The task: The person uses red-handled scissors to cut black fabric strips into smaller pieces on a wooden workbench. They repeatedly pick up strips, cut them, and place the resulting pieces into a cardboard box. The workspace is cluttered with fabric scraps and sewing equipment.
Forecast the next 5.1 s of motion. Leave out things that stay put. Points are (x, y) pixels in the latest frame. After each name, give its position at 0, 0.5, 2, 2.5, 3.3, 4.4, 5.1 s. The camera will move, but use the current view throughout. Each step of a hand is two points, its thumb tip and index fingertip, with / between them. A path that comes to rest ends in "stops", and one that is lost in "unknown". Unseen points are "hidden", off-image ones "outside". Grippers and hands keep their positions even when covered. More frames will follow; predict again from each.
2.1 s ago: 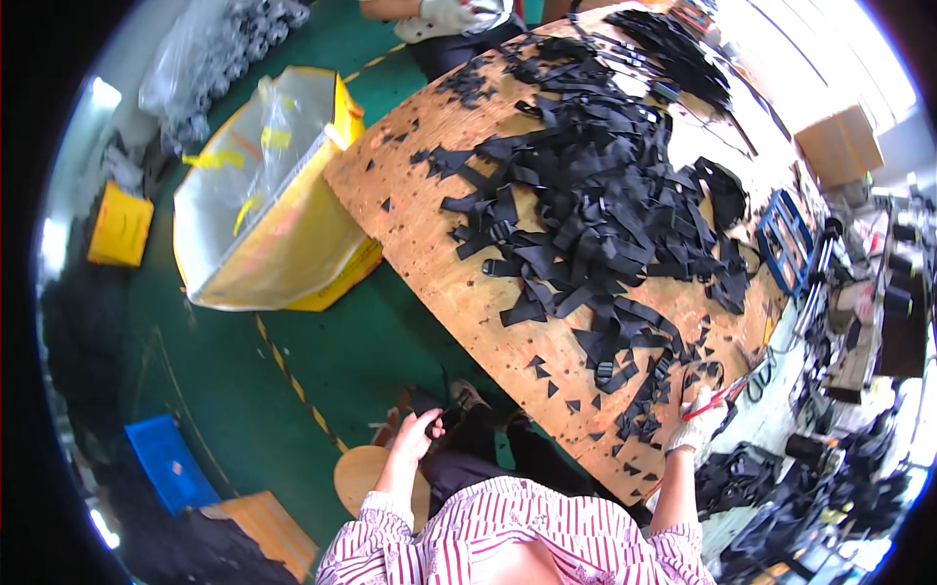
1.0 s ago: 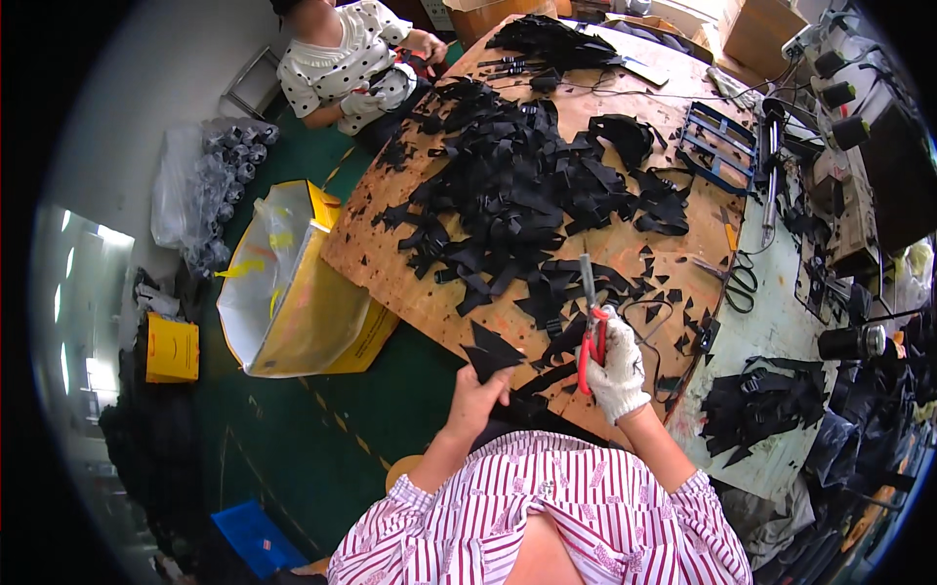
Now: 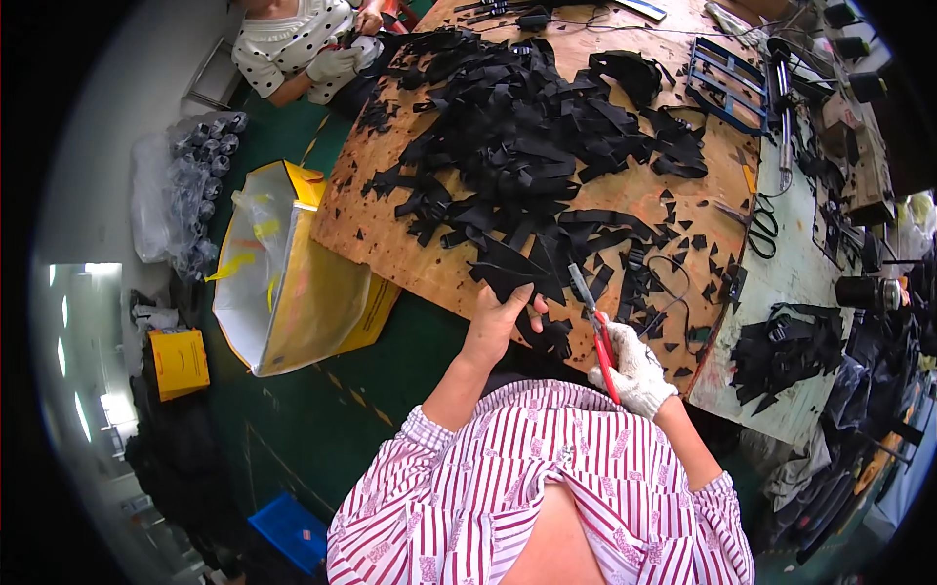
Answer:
red-handled scissors: (596, 322) (588, 328) (639, 302) (644, 310) (588, 313) (585, 321) (584, 321)
bunch of black straps with triangular fabric ends: (505, 273) (529, 295) (486, 262) (509, 262) (500, 264) (535, 284) (534, 291)
left hand: (534, 282)/(540, 286) (549, 311)/(551, 321) (486, 283)/(485, 265) (542, 253)/(551, 246) (516, 274)/(515, 274) (550, 300)/(550, 300) (549, 311)/(548, 307)
right hand: (588, 375)/(604, 329) (581, 377)/(599, 335) (623, 326)/(627, 319) (628, 333)/(629, 331) (576, 353)/(593, 330) (578, 353)/(592, 337) (574, 356)/(586, 344)

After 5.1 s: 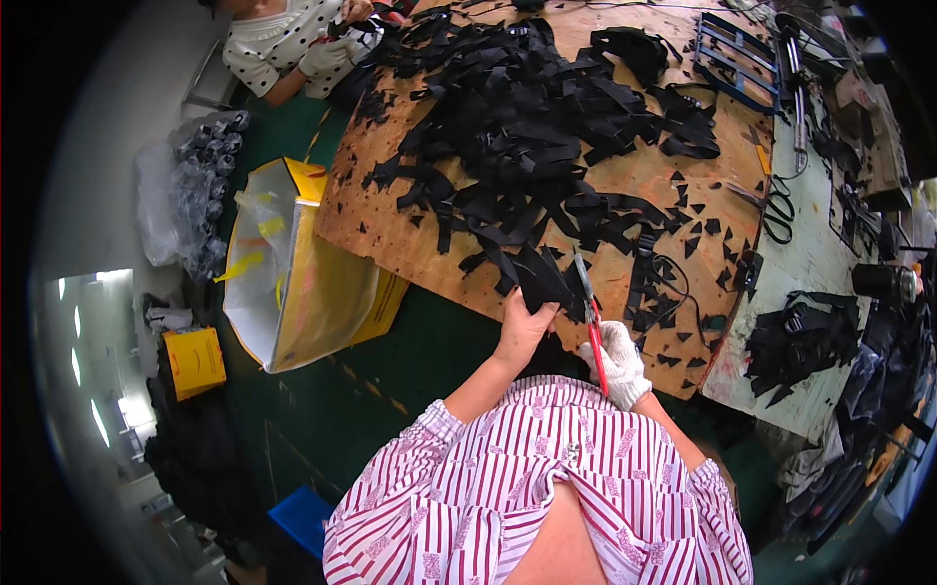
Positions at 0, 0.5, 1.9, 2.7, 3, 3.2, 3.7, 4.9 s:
red-handled scissors: (591, 312) (609, 308) (723, 219) (652, 253) (813, 151) (801, 167) (639, 265) (624, 269)
bunch of black straps with triangular fabric ends: (539, 282) (556, 300) (453, 248) (500, 274) (466, 261) (405, 273) (410, 294) (478, 268)
left hand: (555, 302)/(554, 298) (556, 315)/(554, 306) (471, 265)/(470, 256) (505, 296)/(491, 274) (477, 275)/(464, 254) (422, 262)/(399, 245) (385, 279)/(405, 272) (509, 271)/(512, 251)
right hand: (582, 348)/(594, 335) (597, 327)/(602, 324) (705, 231)/(706, 238) (638, 271)/(639, 284) (788, 154)/(786, 163) (782, 175)/(779, 171) (622, 293)/(628, 289) (601, 299)/(615, 290)

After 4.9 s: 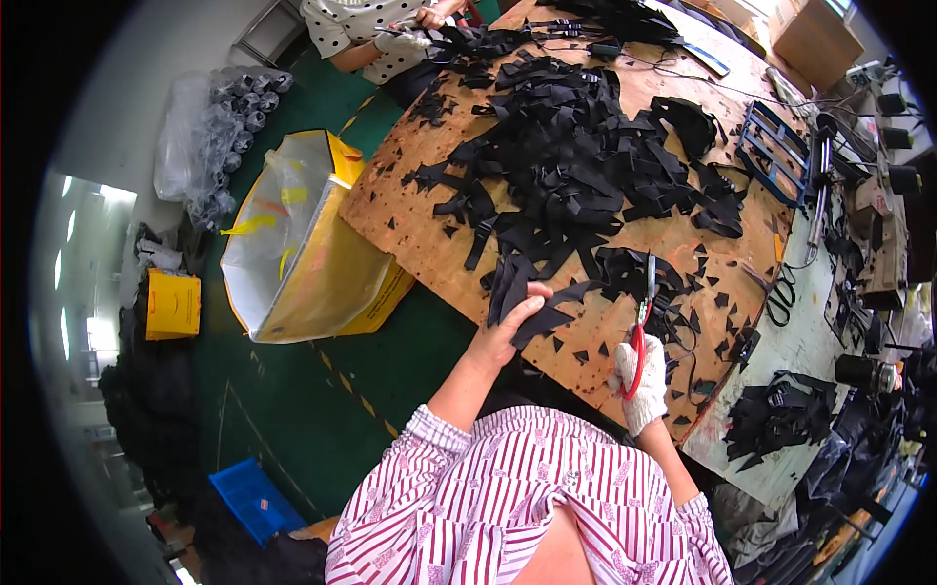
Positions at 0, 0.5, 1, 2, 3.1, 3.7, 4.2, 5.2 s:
red-handled scissors: (643, 322) (626, 331) (593, 349) (596, 359) (627, 340) (625, 336) (625, 331) (638, 300)
bunch of black straps with triangular fabric ends: (511, 290) (511, 292) (514, 299) (539, 330) (478, 291) (493, 236) (483, 243) (536, 323)
left hand: (540, 300)/(546, 282) (541, 292)/(539, 286) (544, 297)/(544, 300) (566, 330)/(561, 335) (507, 294)/(500, 281) (507, 244)/(500, 242) (498, 251)/(493, 255) (565, 325)/(562, 320)
right hand: (616, 345)/(629, 340) (602, 362)/(619, 350) (582, 392)/(605, 358) (581, 391)/(601, 368) (614, 361)/(618, 356) (612, 353)/(617, 352) (609, 351)/(617, 347) (603, 332)/(622, 314)

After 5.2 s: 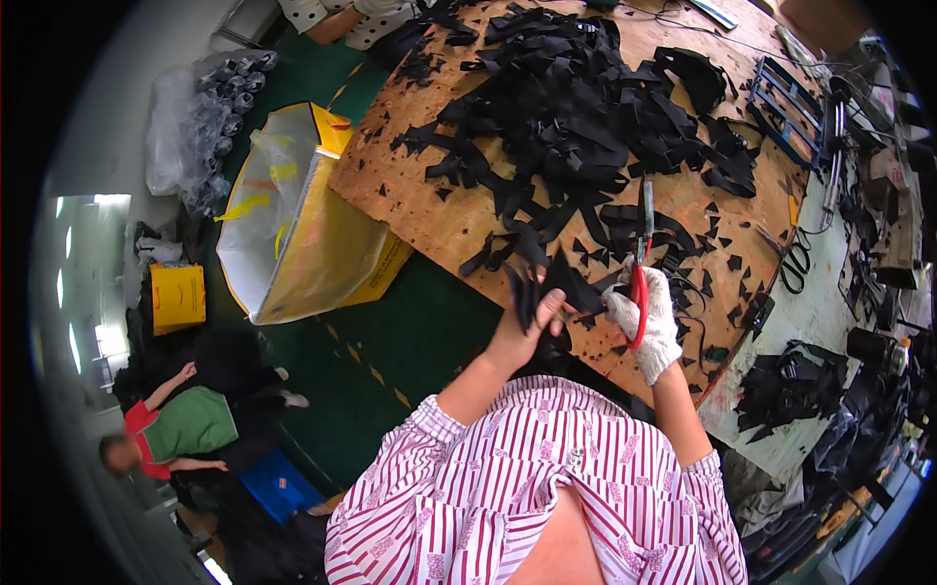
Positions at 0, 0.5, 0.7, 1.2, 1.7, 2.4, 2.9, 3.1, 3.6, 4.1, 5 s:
red-handled scissors: (641, 263) (645, 267) (629, 248) (602, 293) (599, 318) (596, 313) (598, 316) (592, 318) (585, 318) (599, 312) (666, 303)
bunch of black straps with triangular fabric ends: (533, 292) (585, 315) (580, 307) (482, 270) (497, 278) (520, 296) (539, 308) (528, 308) (514, 313) (521, 317) (507, 243)
left hand: (564, 293)/(561, 288) (593, 313)/(602, 319) (582, 324)/(588, 317) (504, 269)/(504, 267) (523, 280)/(516, 262) (527, 293)/(530, 285) (547, 308)/(534, 287) (542, 306)/(532, 286) (539, 305)/(527, 284) (542, 310)/(536, 302) (500, 241)/(504, 214)
right hand: (605, 298)/(625, 279) (626, 306)/(635, 263) (614, 287)/(615, 255) (593, 345)/(606, 305) (593, 371)/(610, 323) (588, 363)/(604, 323) (598, 355)/(602, 325) (591, 358)/(598, 332) (581, 361)/(588, 340) (588, 342)/(588, 337) (649, 319)/(647, 316)

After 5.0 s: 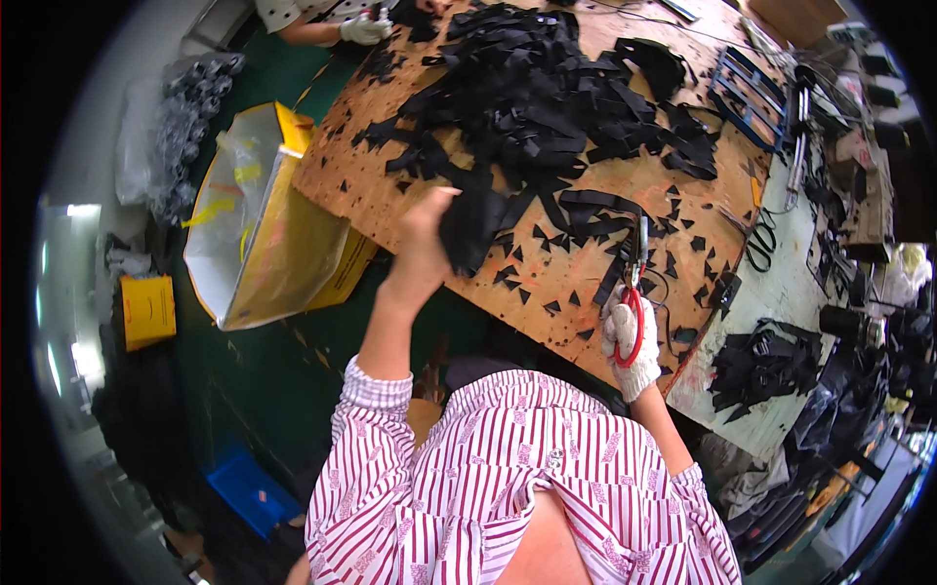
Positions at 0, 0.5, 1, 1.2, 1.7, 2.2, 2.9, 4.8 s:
red-handled scissors: (634, 287) (649, 315) (653, 300) (639, 257) (599, 246) (607, 249) (588, 305) (580, 311)
bunch of black straps with triangular fabric ends: (470, 228) (560, 235) (518, 190) (531, 221) (514, 252) (504, 261) (503, 260) (516, 282)
left hand: (463, 227)/(467, 200) (563, 230)/(589, 217) (557, 200)/(567, 201) (561, 240)/(564, 245) (556, 272)/(570, 266) (534, 272)/(537, 261) (529, 266)/(529, 252) (542, 292)/(539, 278)
right hand: (617, 303)/(615, 301) (629, 330)/(629, 325) (615, 323)/(635, 311) (602, 293)/(629, 269) (573, 293)/(598, 264) (577, 290)/(606, 267) (577, 358)/(603, 319) (572, 360)/(595, 326)

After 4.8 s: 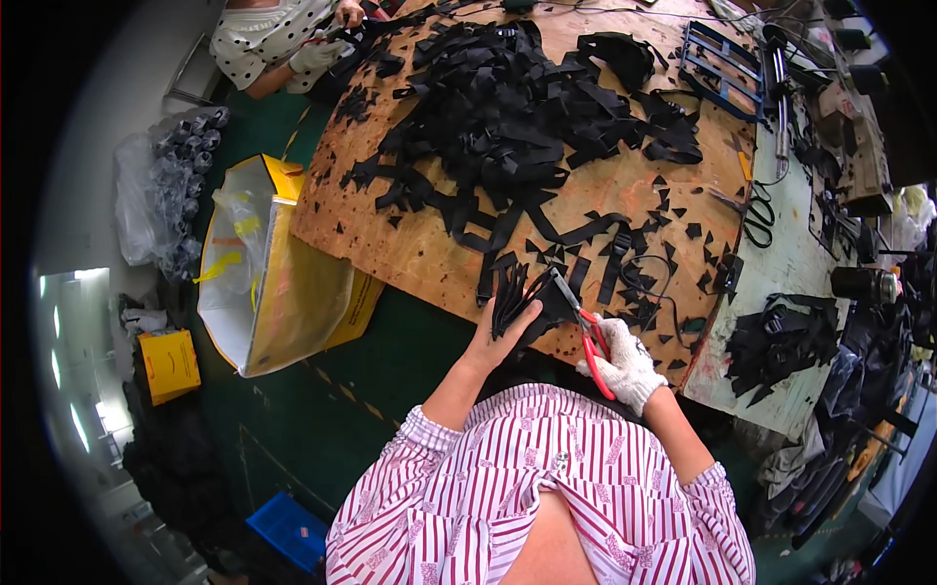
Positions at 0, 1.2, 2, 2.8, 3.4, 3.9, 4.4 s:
red-handled scissors: (581, 317) (593, 272) (601, 266) (557, 245) (588, 284) (579, 311) (576, 311)
bunch of black straps with triangular fabric ends: (512, 298) (527, 317) (508, 295) (500, 279) (496, 272) (512, 292) (514, 297)
left hand: (539, 305)/(535, 291) (544, 328)/(543, 303) (537, 300)/(538, 301) (524, 272)/(536, 273) (528, 272)/(520, 271) (541, 284)/(539, 288) (541, 289)/(536, 295)
right hand: (579, 367)/(599, 329) (572, 319)/(593, 289) (574, 305)/(595, 280) (562, 272)/(575, 239) (579, 331)/(601, 301) (573, 357)/(597, 312) (572, 349)/(590, 327)

